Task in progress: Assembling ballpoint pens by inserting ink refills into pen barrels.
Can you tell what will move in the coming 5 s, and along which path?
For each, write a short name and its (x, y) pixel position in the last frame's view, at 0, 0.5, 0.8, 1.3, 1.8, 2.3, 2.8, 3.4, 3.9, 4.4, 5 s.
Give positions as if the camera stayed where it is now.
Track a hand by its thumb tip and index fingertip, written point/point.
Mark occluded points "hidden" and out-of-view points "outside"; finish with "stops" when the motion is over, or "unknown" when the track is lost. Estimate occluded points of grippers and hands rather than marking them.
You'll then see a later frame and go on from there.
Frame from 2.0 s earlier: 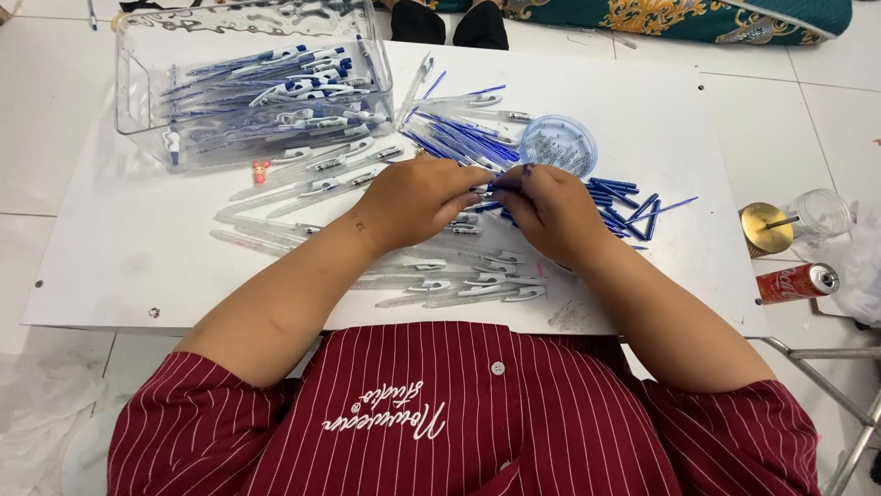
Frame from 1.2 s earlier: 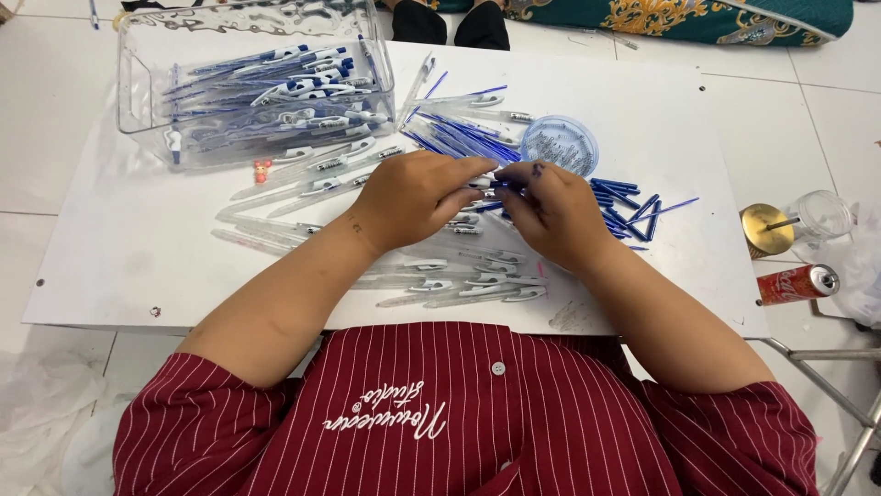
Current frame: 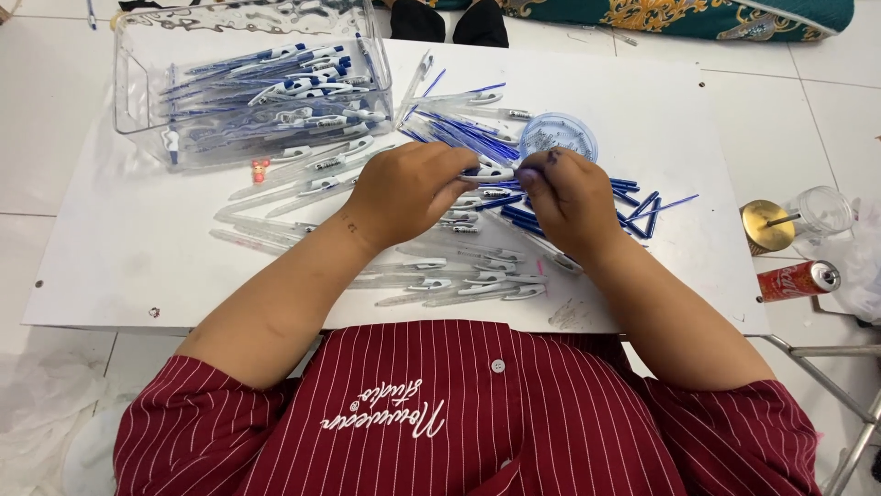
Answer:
clear pen barrel with white clip: hidden hidden hidden hidden hidden hidden (458, 192) (462, 167) (463, 134) (481, 139) (490, 145)
left hand: (469, 181)/(477, 160) (472, 186)/(478, 174) (471, 179)/(474, 166) (477, 181)/(482, 166) (297, 77)/(318, 47) (452, 189)/(452, 163) (452, 199)/(459, 183) (441, 174)/(456, 158) (451, 145)/(453, 137) (455, 158)/(475, 137) (469, 167)/(495, 137)
right hand: (527, 167)/(519, 171) (518, 171)/(519, 195) (520, 167)/(515, 183) (526, 157)/(522, 175) (548, 137)/(541, 138) (555, 136)/(555, 133) (566, 154)/(564, 142) (567, 169)/(557, 156) (566, 144)/(561, 141) (544, 145)/(539, 138) (504, 158)/(510, 159)

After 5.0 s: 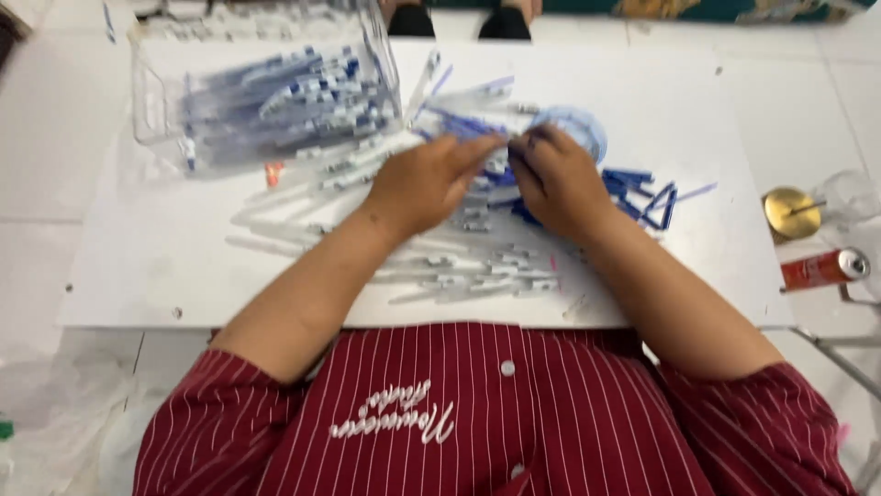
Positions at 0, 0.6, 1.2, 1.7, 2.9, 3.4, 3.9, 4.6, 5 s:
clear pen barrel with white clip: (496, 146) (486, 161) (485, 167) (479, 162) (472, 156) (472, 158) (483, 166) (473, 159) (473, 163)
left hand: (475, 168)/(500, 138) (468, 171)/(485, 151) (475, 175)/(487, 157) (469, 169)/(481, 152) (466, 162)/(476, 146) (469, 166)/(473, 148) (472, 175)/(477, 153) (463, 167)/(469, 150) (464, 169)/(468, 154)
right hand: (510, 158)/(516, 159) (518, 158)/(509, 153) (505, 165)/(499, 163) (499, 169)/(495, 151) (493, 214)/(496, 204) (503, 209)/(500, 197) (482, 236)/(479, 208) (525, 168)/(520, 145) (511, 173)/(515, 169)

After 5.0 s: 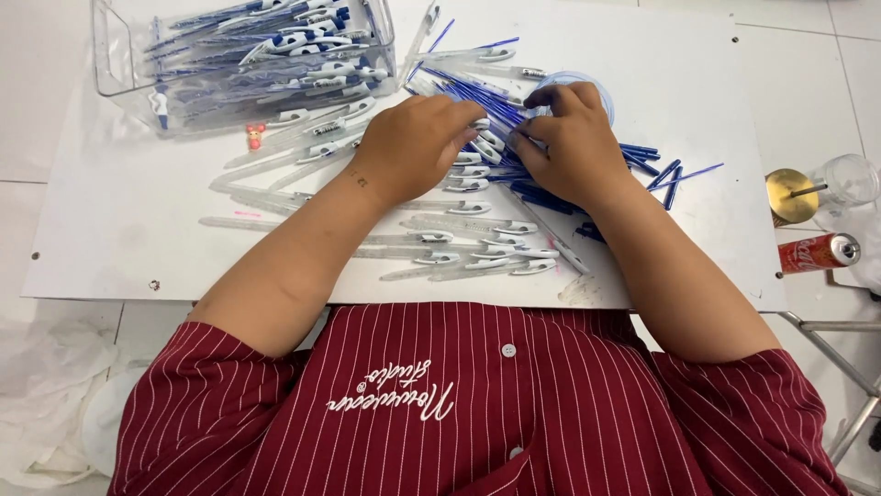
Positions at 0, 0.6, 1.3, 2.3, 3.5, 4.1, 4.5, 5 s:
clear pen barrel with white clip: (479, 124) (477, 127) (447, 102) (434, 116) (476, 129) (478, 132) (476, 133) (481, 142)
left hand: (469, 131)/(473, 114) (468, 133)/(474, 116) (450, 104)/(457, 85) (448, 104)/(450, 104) (463, 136)/(480, 117) (465, 139)/(483, 119) (465, 141)/(477, 124) (473, 146)/(489, 129)
right hand: (516, 138)/(520, 133) (528, 135)/(531, 120) (578, 95)/(574, 96) (575, 94)/(572, 91) (528, 166)/(530, 153) (541, 165)/(535, 145) (537, 197)/(542, 163) (525, 193)/(516, 173)

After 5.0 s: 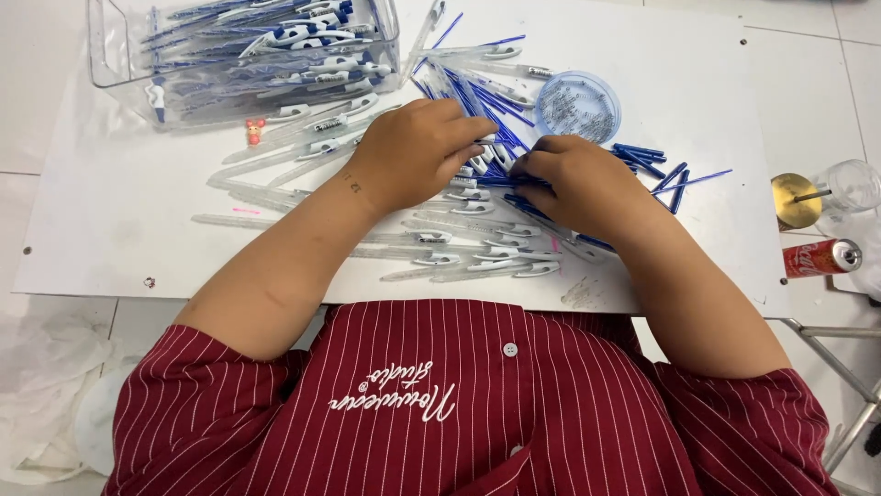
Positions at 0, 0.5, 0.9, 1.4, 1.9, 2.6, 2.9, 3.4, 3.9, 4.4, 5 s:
clear pen barrel with white clip: (485, 139) (486, 145) (484, 141) (482, 130) (479, 131) (486, 132) (485, 132) (476, 132) (490, 142) (482, 157) (490, 137)
short dark blue pen plunger: hidden hidden hidden hidden hidden hidden hidden hidden hidden (500, 155) (509, 137)
left hand: (476, 143)/(492, 126) (475, 147)/(489, 132) (475, 147)/(488, 131) (470, 136)/(483, 118) (468, 136)/(481, 119) (477, 135)/(493, 114) (476, 141)/(486, 119) (470, 137)/(484, 119) (484, 151)/(500, 127) (486, 161)/(504, 138) (486, 147)/(501, 120)
right hand: (527, 192)/(519, 171) (515, 228)/(509, 199) (510, 202)/(510, 187) (616, 133)/(615, 117) (607, 129)/(614, 119) (513, 179)/(494, 144) (514, 175)/(503, 154) (524, 169)/(514, 149) (519, 156)/(520, 151) (515, 152)/(519, 156) (528, 134)/(520, 134)

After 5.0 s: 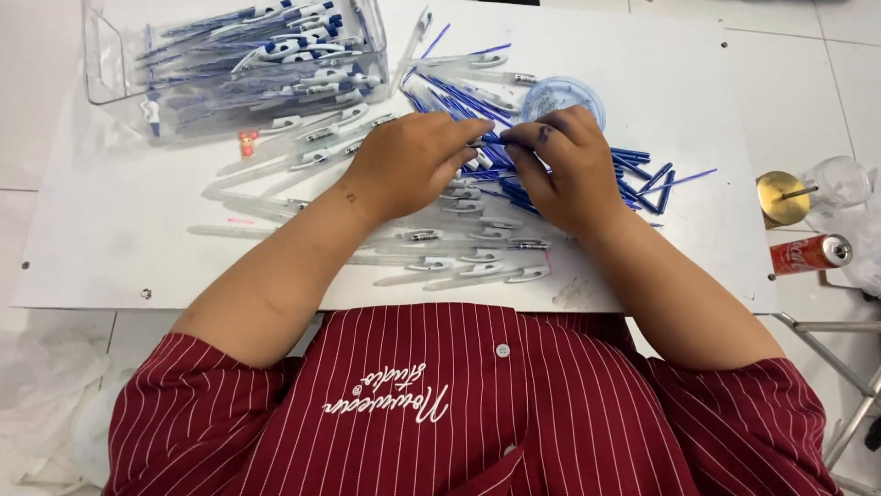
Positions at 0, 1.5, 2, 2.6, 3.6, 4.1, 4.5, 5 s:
clear pen barrel with white clip: (476, 141) (480, 153) (473, 147) (487, 156) (389, 46) hidden hidden hidden
clear pen barrel with white clip: hidden hidden hidden hidden (420, 174) (420, 174) (420, 174) (445, 181)
left hand: (473, 150)/(487, 123) (470, 161)/(488, 141) (468, 149)/(492, 129) (479, 165)/(496, 139) (372, 57)/(387, 34) (315, 34)/(314, 51) (430, 122)/(423, 108) (443, 184)/(443, 168)
right hand: (514, 136)/(506, 136) (500, 145)/(491, 129) (524, 140)/(519, 130) (502, 153)/(502, 146) (561, 106)/(561, 89) (570, 103)/(574, 99) (570, 110)/(576, 105) (574, 122)/(570, 110)

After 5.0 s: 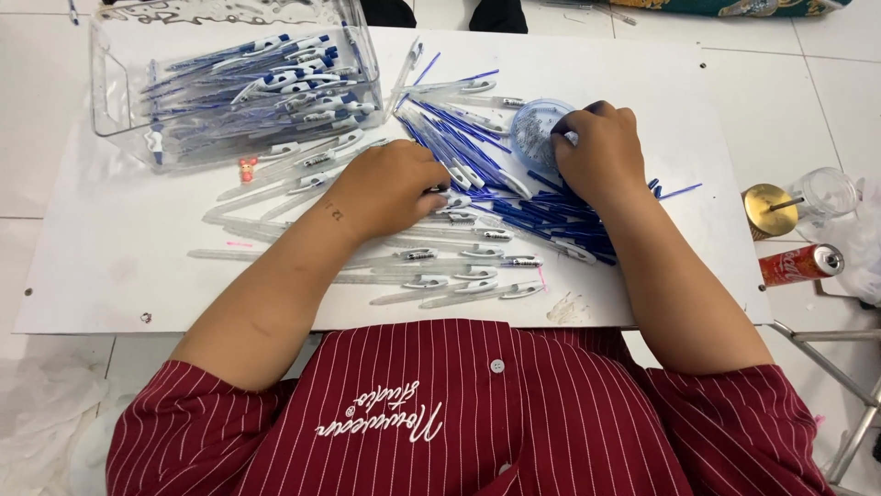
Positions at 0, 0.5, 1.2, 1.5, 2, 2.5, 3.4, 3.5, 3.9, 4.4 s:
clear pen barrel with white clip: (440, 198) (462, 174) (468, 176) (464, 162) (464, 167) (468, 173) (462, 165) (456, 158) stops
left hand: (439, 201)/(439, 186) (450, 169)/(468, 155) (469, 188)/(480, 161) (461, 171)/(469, 147) (451, 169)/(475, 147) (457, 171)/(475, 162) (456, 166)/(469, 153) (450, 158)/(462, 143) stops
right hand: (565, 140)/(561, 129) (493, 169)/(484, 164) (490, 173)/(482, 164) (508, 150)/(498, 138) (519, 161)/(523, 151) (536, 151)/(535, 139) (494, 177)/(491, 163) (501, 179)/(497, 161) (503, 184)/(498, 171) (499, 174)/(491, 156)

